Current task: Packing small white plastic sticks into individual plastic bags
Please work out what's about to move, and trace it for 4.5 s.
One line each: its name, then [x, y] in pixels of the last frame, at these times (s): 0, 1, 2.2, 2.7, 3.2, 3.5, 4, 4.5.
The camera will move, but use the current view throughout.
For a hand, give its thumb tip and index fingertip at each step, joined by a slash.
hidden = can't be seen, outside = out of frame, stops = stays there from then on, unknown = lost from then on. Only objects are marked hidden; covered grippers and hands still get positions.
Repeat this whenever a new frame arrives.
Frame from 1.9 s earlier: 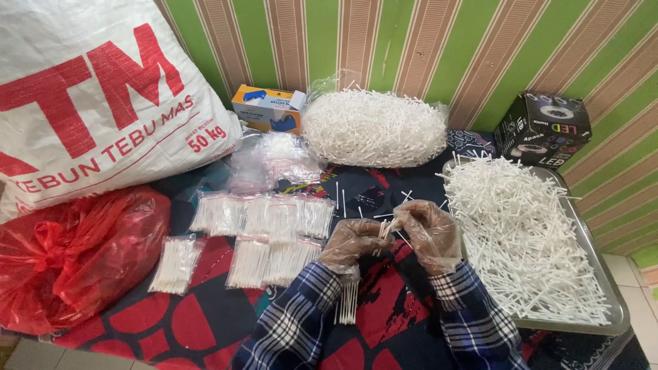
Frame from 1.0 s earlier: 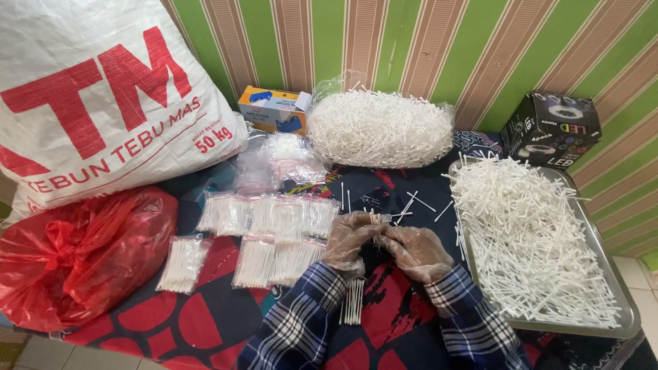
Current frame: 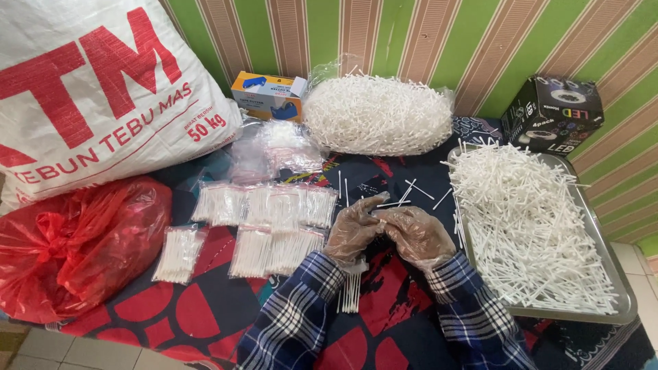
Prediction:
small bunch of white cotton swabs: [377, 219] [369, 274] [371, 294] stops
small bunch of white cotton swabs: hidden hidden hidden hidden [399, 216] [391, 209] [368, 199] [361, 210]
left hand: [392, 229]/[389, 195] [345, 253]/[355, 237] [346, 312]/[357, 291] [352, 242]/[372, 230] [374, 230]/[391, 214] [378, 221]/[388, 189] [378, 207]/[377, 197] [363, 196]/[357, 188]
right hand: [389, 225]/[380, 212] [379, 304]/[363, 282] [395, 282]/[396, 265] [420, 207]/[402, 197] [398, 229]/[410, 219] [404, 220]/[405, 218] [377, 209]/[375, 209] [375, 217]/[373, 210]

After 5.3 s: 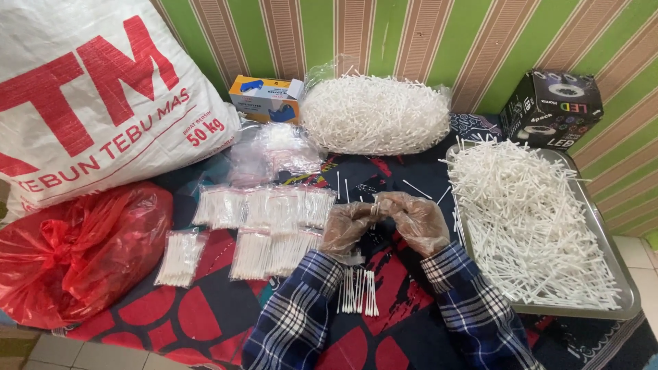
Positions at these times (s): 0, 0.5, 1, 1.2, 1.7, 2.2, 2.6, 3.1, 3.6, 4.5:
small bunch of white cotton swabs: [372, 211] [379, 210] [369, 202] [362, 199] [361, 197] [365, 200] [373, 209] [361, 200] [360, 201] [348, 193]
left hand: [386, 216]/[383, 206] [386, 217]/[389, 213] [379, 208]/[374, 198] [370, 202]/[360, 190] [372, 198]/[361, 189] [375, 204]/[368, 193] [387, 207]/[378, 196] [369, 199]/[358, 190] [366, 196]/[356, 186] [351, 191]/[346, 185]
right hand: [384, 205]/[379, 197] [425, 210]/[401, 203] [394, 193]/[399, 187] [385, 198]/[387, 196] [374, 207]/[372, 208] [376, 209]/[375, 210] [379, 208]/[376, 203] [382, 204]/[380, 201] [374, 210]/[372, 212] [371, 217]/[368, 208]

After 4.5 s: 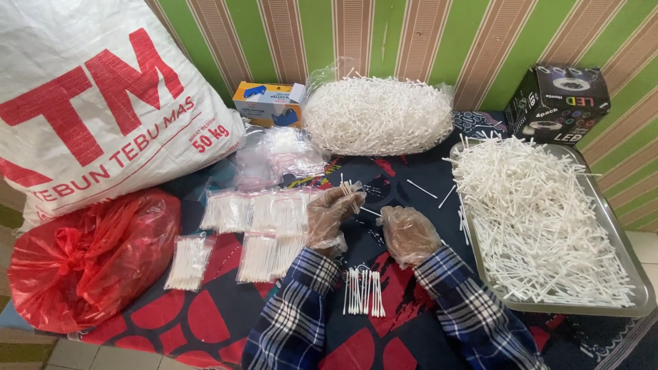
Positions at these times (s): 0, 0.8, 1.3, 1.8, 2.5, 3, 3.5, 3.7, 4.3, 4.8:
small bunch of white cotton swabs: [351, 195] [376, 214] [376, 219] [387, 220] [389, 292] [389, 292] [393, 288] stops
left hand: [354, 193]/[349, 187] [387, 214]/[383, 206] [390, 217]/[385, 206] [370, 221]/[371, 196] [351, 317]/[366, 299] [354, 320]/[368, 302] [358, 328]/[366, 309] [360, 326]/[368, 307] [312, 295]/[324, 279] [247, 183]/[248, 183]
right hand: [374, 218]/[371, 210] [386, 209]/[380, 205] [374, 218]/[369, 211] [396, 226]/[385, 218] [387, 325]/[376, 303] [392, 317]/[380, 296] [396, 313]/[381, 300] [395, 317]/[381, 299] [382, 280]/[364, 269] [305, 185]/[303, 176]

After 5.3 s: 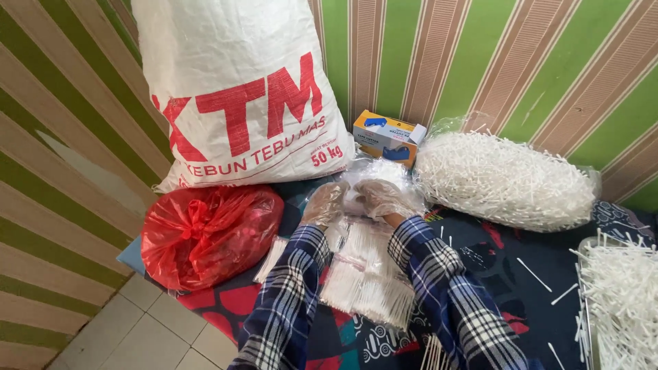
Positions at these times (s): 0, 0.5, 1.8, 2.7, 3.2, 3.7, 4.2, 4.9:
small clear zip bag: hidden hidden hidden hidden [353, 186] [381, 203] [405, 221] [451, 275]
clear pack of empty zip bags: [372, 181] [373, 179] [361, 192] [359, 188] [358, 196] [378, 192] stops
left hand: [349, 197]/[346, 188] [347, 199]/[346, 191] [352, 185]/[345, 186] [338, 179]/[343, 180] [345, 170]/[350, 168] [376, 193]/[382, 187] [397, 213]/[402, 210] [437, 263]/[440, 262]
right hand: [359, 195]/[362, 191] [363, 197]/[368, 200] [361, 169]/[362, 166] [367, 171]/[379, 141] [373, 176]/[376, 177] [386, 195]/[389, 197] [417, 219]/[411, 219] [465, 269]/[450, 267]

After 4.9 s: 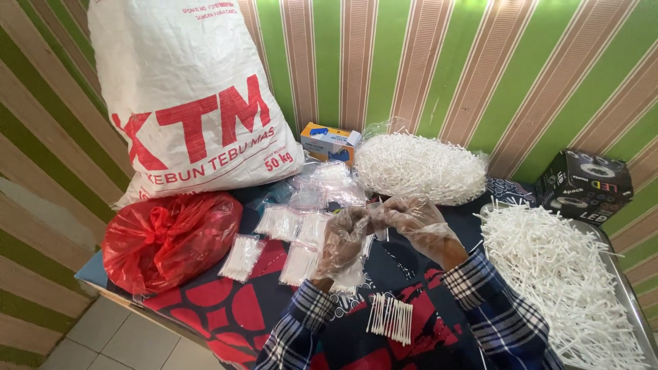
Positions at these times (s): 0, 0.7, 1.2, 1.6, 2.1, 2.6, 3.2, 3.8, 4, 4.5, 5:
small bunch of white cotton swabs: [406, 323] [406, 323] [406, 323] [406, 323] [406, 323] [406, 323] [406, 323] [406, 323] [406, 323] [401, 310] [402, 301]
small clear zip bag: [377, 220] [384, 223] [383, 249] [394, 253] [400, 263] [404, 274] [399, 274] [401, 277] [396, 270] [378, 266] [378, 275]
left hand: [369, 216]/[371, 215] [378, 240]/[377, 239] [383, 257]/[375, 252] [388, 246]/[392, 249] [389, 268]/[399, 268] [388, 276]/[402, 269] [385, 277]/[402, 271] [385, 277]/[386, 278] [376, 274]/[376, 277] [352, 277]/[360, 260] [361, 274]/[357, 275]
right hand: [383, 210]/[374, 212] [392, 232]/[395, 242] [405, 255]/[395, 252] [412, 297]/[409, 265] [425, 293]/[402, 264] [427, 275]/[411, 268] [435, 276]/[415, 272] [425, 337]/[406, 295] [435, 346]/[418, 304] [439, 312]/[412, 304] [398, 299]/[405, 302]

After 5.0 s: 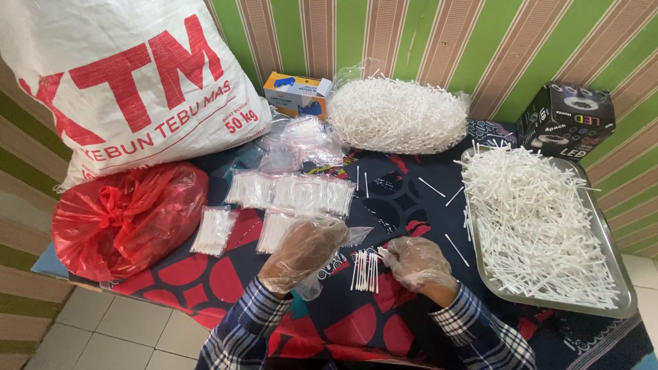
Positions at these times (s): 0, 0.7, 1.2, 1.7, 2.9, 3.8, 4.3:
small bunch of white cotton swabs: [385, 254] [390, 242] [391, 231] [398, 229] [361, 209] [362, 217] hidden
left hand: [339, 237]/[334, 237] [338, 229]/[334, 235] [342, 234]/[334, 238] [336, 222]/[336, 227] [336, 222]/[334, 226] [345, 226]/[352, 221] [347, 227]/[354, 212]
right hand: [380, 254]/[386, 257] [387, 240]/[384, 236] [389, 234]/[385, 229] [398, 228]/[393, 226] [363, 213]/[362, 204] [364, 216]/[358, 208] [377, 227]/[364, 214]

